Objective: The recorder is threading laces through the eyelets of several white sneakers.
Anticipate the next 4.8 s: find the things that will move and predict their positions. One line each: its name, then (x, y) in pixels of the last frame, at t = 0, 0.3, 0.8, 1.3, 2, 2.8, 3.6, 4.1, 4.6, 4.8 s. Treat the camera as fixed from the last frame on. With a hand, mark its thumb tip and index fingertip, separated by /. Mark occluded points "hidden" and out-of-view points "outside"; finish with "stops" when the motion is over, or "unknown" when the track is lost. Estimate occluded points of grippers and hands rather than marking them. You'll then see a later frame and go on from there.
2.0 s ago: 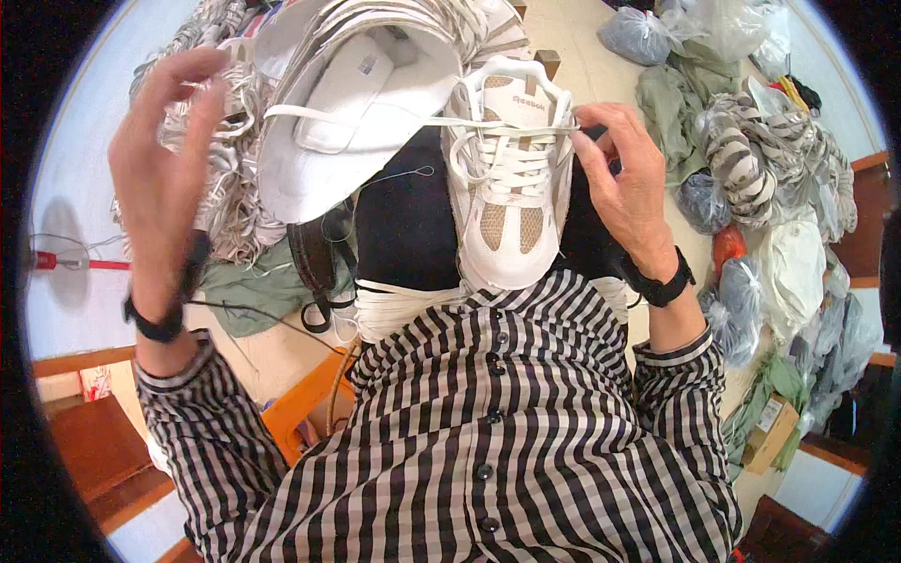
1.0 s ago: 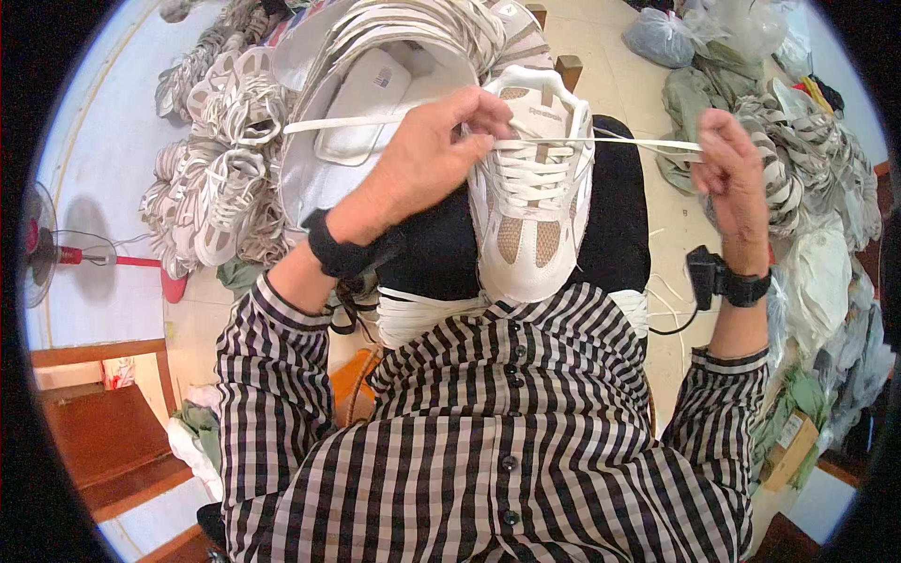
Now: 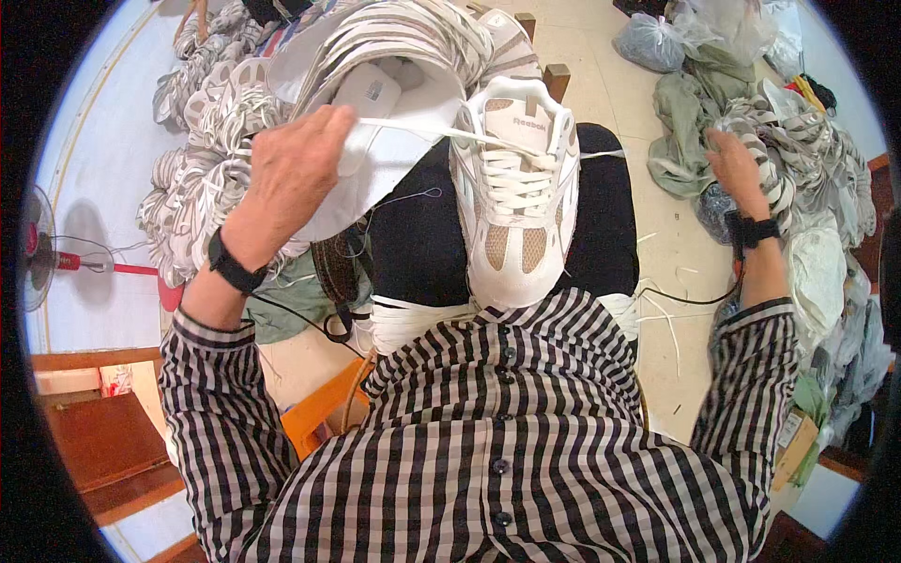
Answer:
flat white shoelace: (517, 153) (519, 156) (517, 158) (517, 154) (518, 159) (518, 164) (524, 167) (523, 166) (523, 181) (523, 180)
left hand: (325, 140)/(343, 121) (266, 163)/(278, 148) (209, 223)/(213, 219) (165, 212)/(167, 209) (200, 278)/(202, 277) (310, 265)/(310, 252) (468, 142)/(474, 137) (465, 146)/(485, 126) (481, 146)/(481, 142) (486, 149)/(484, 143)
right hand: (704, 141)/(708, 137) (601, 189)/(600, 160) (689, 185)/(688, 180) (739, 242)/(738, 241) (686, 223)/(681, 214) (574, 145)/(575, 133) (572, 143)/(575, 147) (575, 149)/(577, 146) (574, 162)/(561, 142) (582, 164)/(570, 154)

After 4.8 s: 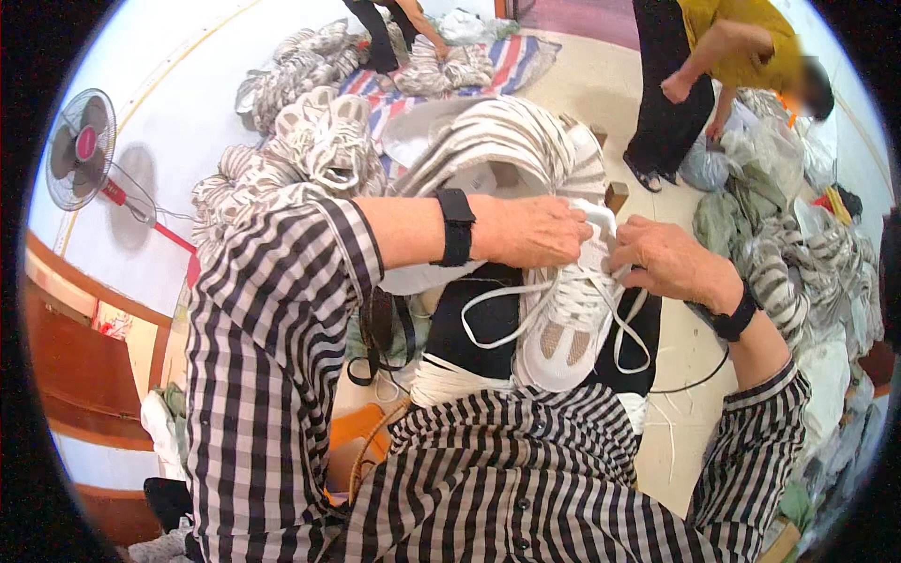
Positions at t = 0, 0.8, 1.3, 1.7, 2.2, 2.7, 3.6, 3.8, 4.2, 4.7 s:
white and beige sneaker upper: (570, 303) (573, 304) (577, 331) (577, 331) (577, 303) stops
flat white shoelace: (579, 286) (580, 286) (611, 357) (581, 270) (584, 266) (581, 265) (580, 268) (577, 263) (584, 261) (587, 257)
left hand: (555, 253)/(553, 247) (564, 251)/(566, 247) (630, 514)/(649, 503) unknown
right hand: (628, 281)/(621, 271) (608, 229)/(615, 238) (408, 205)/(417, 203) (620, 327)/(615, 305) (656, 282)/(651, 289) (669, 276)/(660, 298) (605, 256)/(601, 236) (592, 253)/(594, 238) (624, 229)/(622, 223) (709, 225)/(702, 215)

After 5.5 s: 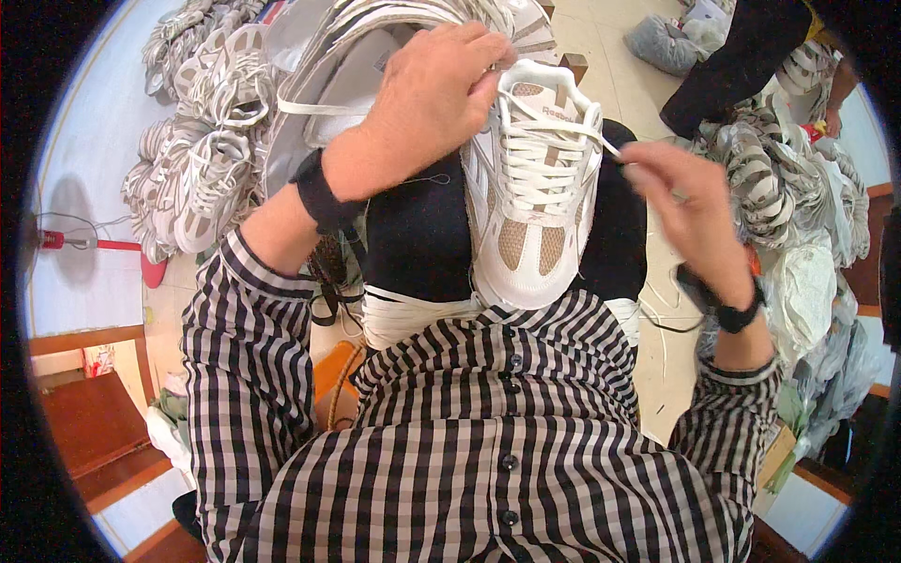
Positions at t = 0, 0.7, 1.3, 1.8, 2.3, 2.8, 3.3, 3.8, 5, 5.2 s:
flat white shoelace: (543, 142) (541, 159) (551, 164) (542, 154) stops
left hand: (498, 75)/(507, 61) (508, 144)/(502, 138) (516, 165)/(523, 153) (489, 137)/(504, 125) (494, 117)/(515, 104) (511, 136)/(516, 127) (501, 130)/(510, 119) (513, 144)/(510, 132) (501, 129)/(506, 126) (503, 138)/(511, 129)
right hand: (644, 164)/(637, 150) (571, 188)/(573, 177) (570, 187)/(572, 173) (601, 177)/(593, 157) (602, 146)/(597, 129) (585, 138)/(590, 131) (588, 130)/(591, 124) (586, 138)/(585, 130) (587, 139)/(589, 131) (585, 145)/(587, 128)

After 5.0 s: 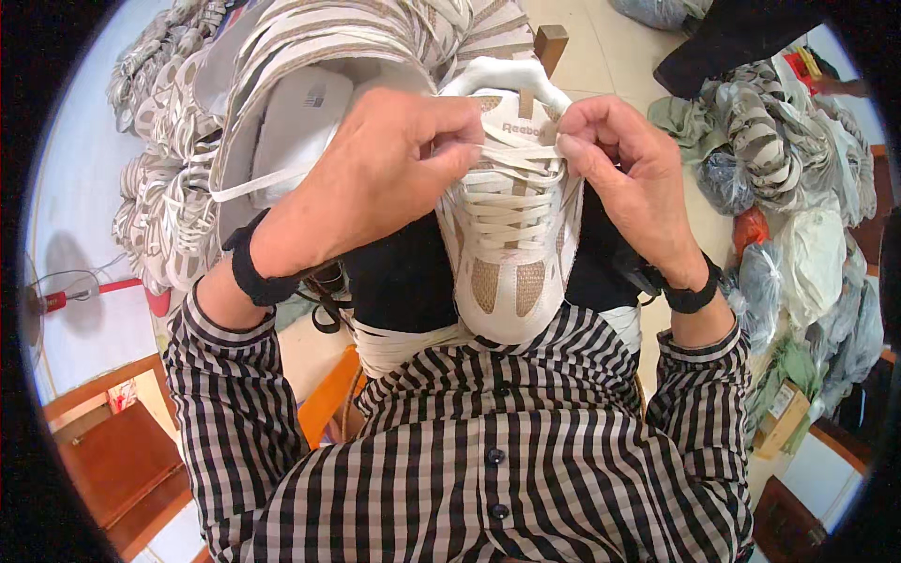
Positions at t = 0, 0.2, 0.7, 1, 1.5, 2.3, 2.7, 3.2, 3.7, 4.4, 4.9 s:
left hand: (460, 149)/(466, 142) (463, 160)/(472, 148) (463, 171)/(443, 180) (459, 158)/(455, 150) (447, 147)/(457, 120) (201, 216)/(208, 196) (155, 288)/(158, 281) (201, 296)/(201, 296) (263, 313)/(264, 306) (427, 120)/(440, 104) (434, 122)/(449, 101)
right hand: (565, 145)/(567, 133) (563, 152)/(565, 131) (570, 139)/(569, 128) (600, 143)/(605, 131) (634, 149)/(637, 131) (748, 177)/(748, 173) (770, 225)/(768, 212) (636, 145)/(628, 137) (584, 136)/(589, 130) (577, 125)/(582, 131) (579, 125)/(585, 130)

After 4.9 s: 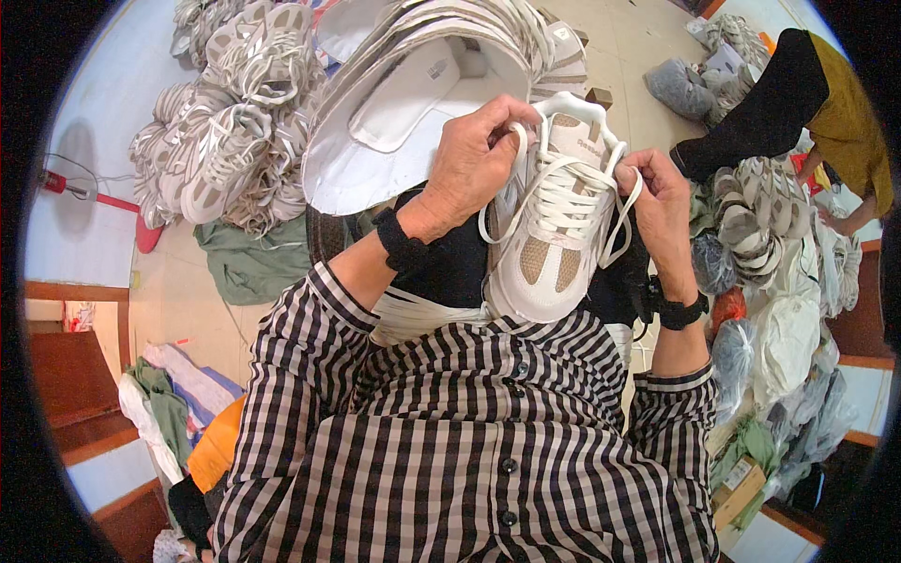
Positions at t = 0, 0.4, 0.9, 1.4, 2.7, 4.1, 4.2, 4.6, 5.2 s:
flat white shoelace: (567, 182) (568, 183) (567, 187) (562, 192) (572, 182) (576, 164) (575, 161) (574, 166) (570, 171)
left hand: (515, 132)/(533, 119) (523, 135)/(545, 119) (527, 143)/(543, 139) (520, 150)/(520, 145) (566, 151)/(560, 140) (542, 103)/(545, 99) (538, 106)/(542, 100) (532, 111)/(538, 98) (535, 163)/(541, 149)
right hand: (619, 167)/(622, 173) (618, 169)/(621, 174) (644, 156)/(636, 144) (611, 181)/(605, 169) (551, 70)/(556, 82) (652, 153)/(651, 157) (651, 132)/(645, 141) (677, 155)/(661, 155) (604, 193)/(604, 176)

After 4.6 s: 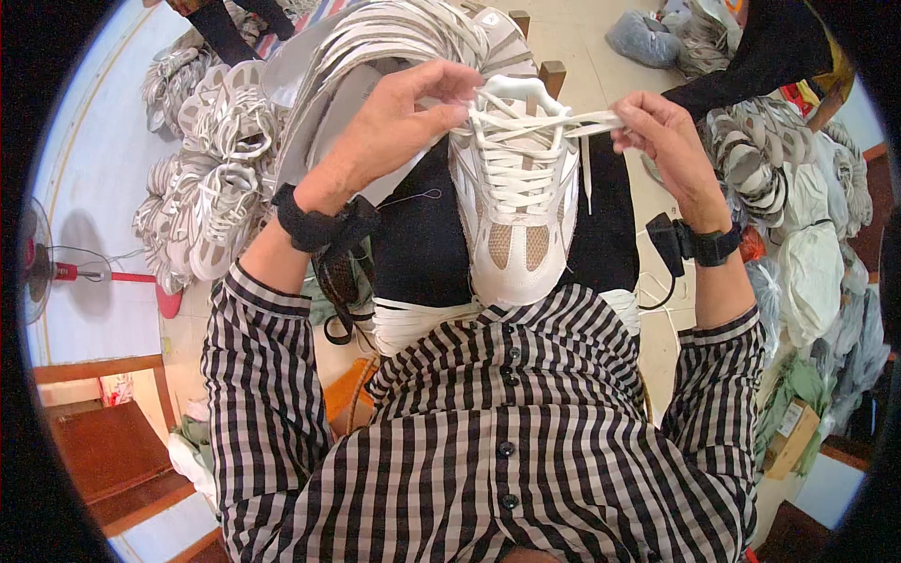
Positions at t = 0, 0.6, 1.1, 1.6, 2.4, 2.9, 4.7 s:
white and beige sneaker upper: (517, 197) (518, 199) (518, 200) (517, 199) (517, 198) (515, 197) (500, 209)
flat white shoelace: (521, 144) (519, 149) (524, 153) (521, 154) (523, 155) (520, 152) (467, 166)
left hand: (459, 104)/(464, 90) (482, 152)/(485, 137) (493, 169)/(487, 155) (473, 152)/(472, 145) (480, 134)/(478, 120) (480, 121)/(478, 121) (408, 22)/(403, 9)
right hand: (626, 102)/(612, 107) (559, 161)/(555, 144) (554, 194)/(557, 178) (581, 181)/(574, 159) (581, 162)/(578, 147) (574, 147)/(582, 151) (562, 201)/(545, 160)

